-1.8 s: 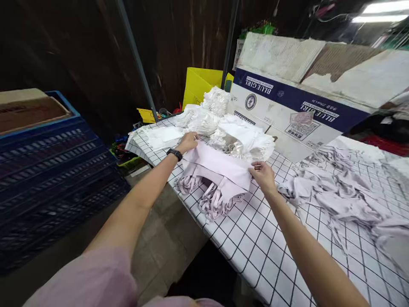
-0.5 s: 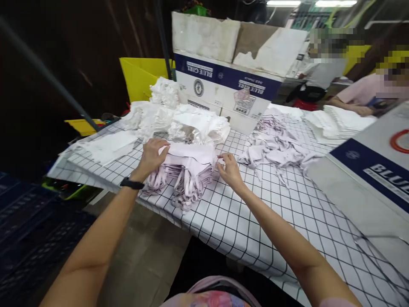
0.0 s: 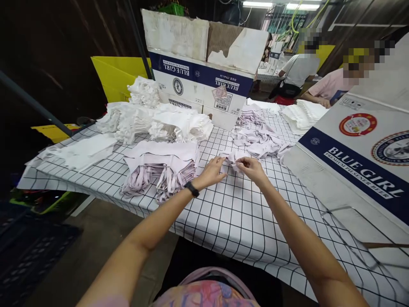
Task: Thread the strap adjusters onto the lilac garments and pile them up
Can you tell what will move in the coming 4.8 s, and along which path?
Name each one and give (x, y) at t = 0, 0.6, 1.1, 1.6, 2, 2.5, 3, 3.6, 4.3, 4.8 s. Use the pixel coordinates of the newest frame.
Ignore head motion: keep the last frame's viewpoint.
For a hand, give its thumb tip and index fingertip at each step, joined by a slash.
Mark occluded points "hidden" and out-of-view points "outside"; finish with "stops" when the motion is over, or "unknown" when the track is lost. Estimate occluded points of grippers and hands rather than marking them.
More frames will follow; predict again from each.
lilac strappy garment: (232, 161) (266, 190) (243, 193) (235, 195) (247, 196) (260, 195) (264, 196) (245, 208) (248, 210) (254, 213)
left hand: (226, 174)/(229, 163) (256, 176)/(250, 179) (231, 194)/(228, 189) (220, 188)/(220, 189) (228, 181)/(225, 178) (233, 202)/(233, 194) (226, 185)/(223, 187) (239, 216)/(241, 217) (231, 235)/(227, 241) (218, 233)/(216, 244)
right hand: (238, 164)/(236, 165) (306, 184)/(300, 179) (262, 197)/(261, 191) (247, 183)/(244, 184) (272, 185)/(270, 183) (288, 180)/(288, 179) (307, 177)/(306, 174) (266, 198)/(263, 188) (268, 192)/(264, 189) (283, 190)/(283, 187)

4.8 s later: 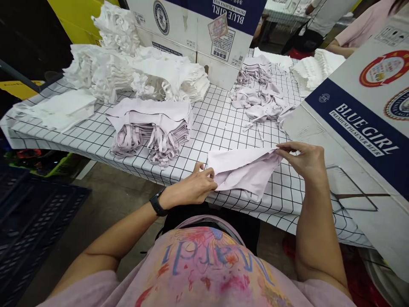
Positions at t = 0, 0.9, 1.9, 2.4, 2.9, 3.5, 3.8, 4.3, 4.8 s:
lilac strappy garment: (244, 170) (236, 162) (243, 170) (239, 164) (246, 155) (254, 142) (229, 151) (236, 142) (229, 145)
left hand: (208, 186)/(206, 194) (192, 154)/(196, 160) (243, 159)/(239, 161) (232, 139)/(234, 143) (227, 109)/(235, 109) (192, 105)/(200, 105) (189, 102)/(197, 102) (194, 89)/(201, 88) (193, 149)/(200, 151)
right hand: (276, 149)/(276, 146) (278, 151)/(277, 151) (271, 152)/(269, 157) (264, 157)/(263, 156) (270, 155)/(267, 154) (315, 150)/(310, 145) (319, 150)/(313, 151) (340, 133)/(327, 128) (289, 171)/(281, 170)

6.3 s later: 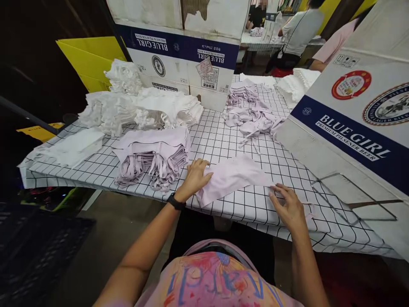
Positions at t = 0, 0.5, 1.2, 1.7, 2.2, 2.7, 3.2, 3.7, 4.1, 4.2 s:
lilac strappy garment: (233, 177) (233, 176) (237, 178) (241, 179) (267, 164) (271, 156) (261, 156) (251, 156) (256, 146) (256, 146)
left hand: (211, 172)/(211, 165) (229, 165)/(228, 162) (251, 161)/(249, 163) (267, 165)/(262, 156) (232, 163)/(222, 163) (221, 141)/(214, 144) (221, 131)/(216, 133) (217, 135)/(210, 137) (214, 123)/(209, 125) (212, 123)/(207, 124)
right hand: (271, 191)/(270, 186) (253, 184)/(250, 181) (263, 169)/(259, 164) (261, 164)/(261, 162) (319, 138)/(318, 140) (341, 131)/(346, 131) unknown

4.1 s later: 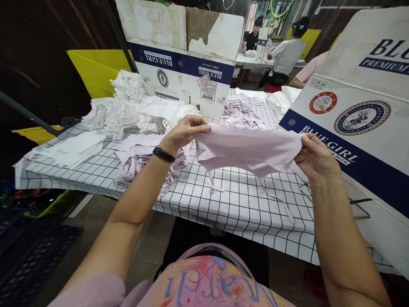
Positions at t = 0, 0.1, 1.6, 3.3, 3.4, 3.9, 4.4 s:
lilac strappy garment: (248, 149) (248, 149) (244, 138) (227, 138) (236, 135) (259, 142) (260, 201)
left hand: (213, 129)/(208, 131) (211, 129)/(207, 130) (189, 83)/(190, 87) unknown
right hand: (300, 138)/(304, 138) (302, 136)/(306, 137) (312, 135)/(310, 136) (276, 147)/(276, 140) (288, 140)/(289, 134) (327, 141)/(330, 136) (335, 182)/(337, 171)

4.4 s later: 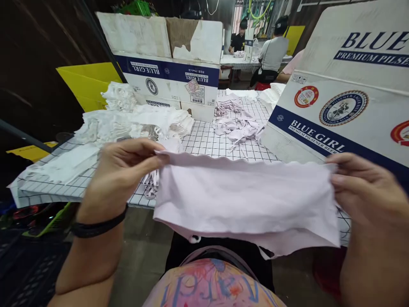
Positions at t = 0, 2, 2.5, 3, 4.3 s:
lilac strappy garment: (246, 200) (220, 178) (222, 176) (224, 181) (226, 176)
left hand: (173, 157)/(167, 153) (258, 199)/(263, 183) (252, 192)/(258, 185) (252, 190)/(259, 184) (239, 192)/(241, 192)

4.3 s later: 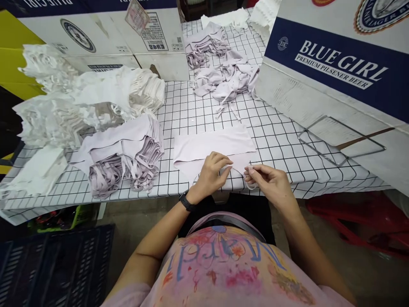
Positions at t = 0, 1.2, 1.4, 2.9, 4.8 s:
left hand: (231, 166)/(234, 165) (229, 150)/(229, 153) (230, 150)/(230, 154) (230, 151)/(228, 157) (201, 166)/(201, 151)
right hand: (247, 169)/(244, 170) (231, 150)/(232, 156) (232, 149)/(233, 155) (230, 154)/(235, 158) unknown

